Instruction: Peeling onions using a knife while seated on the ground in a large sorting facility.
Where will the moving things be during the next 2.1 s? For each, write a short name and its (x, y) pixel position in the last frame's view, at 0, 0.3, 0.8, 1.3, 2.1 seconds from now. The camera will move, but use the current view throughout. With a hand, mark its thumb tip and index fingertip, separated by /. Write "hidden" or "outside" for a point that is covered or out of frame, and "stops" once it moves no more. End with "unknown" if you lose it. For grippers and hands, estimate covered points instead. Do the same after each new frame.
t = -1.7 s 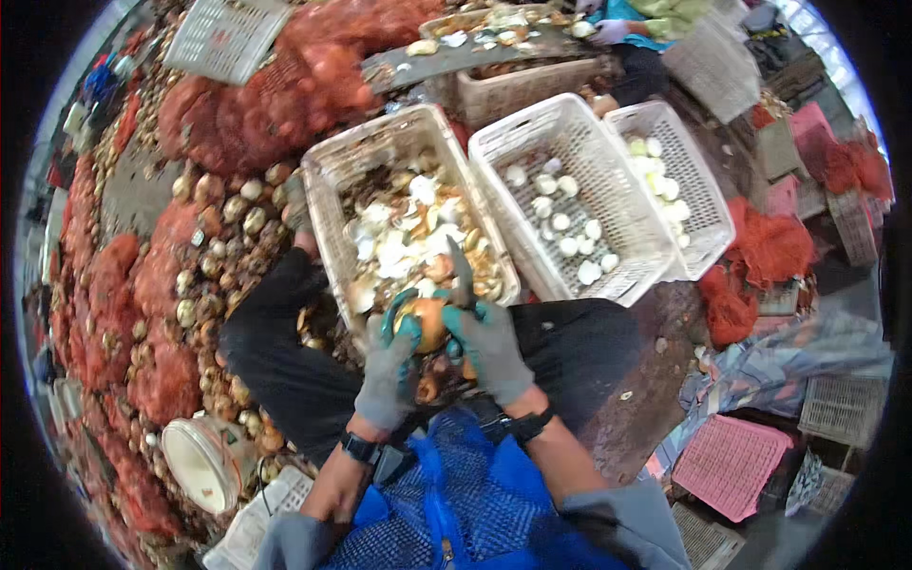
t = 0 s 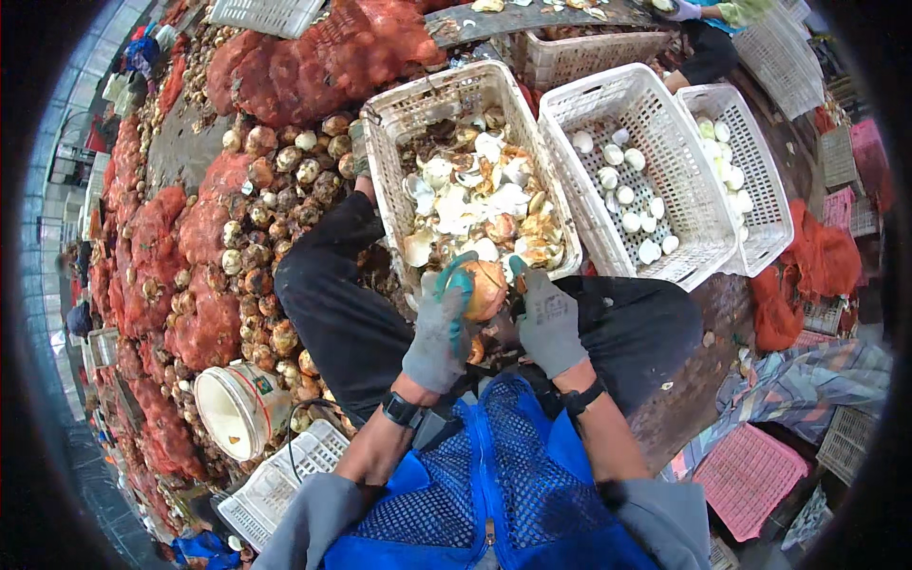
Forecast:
dark-bladed peeling knife: (513, 292) (512, 282) (525, 273) (514, 301) (554, 274)
left hand: (471, 290)/(473, 264) (439, 278)/(471, 266) (455, 286)/(469, 250) (471, 287)/(472, 261) (448, 272)/(476, 246)
right hand: (522, 314)/(520, 267) (525, 299)/(529, 263) (520, 311)/(516, 289) (516, 329)/(526, 279) (540, 297)/(560, 258)

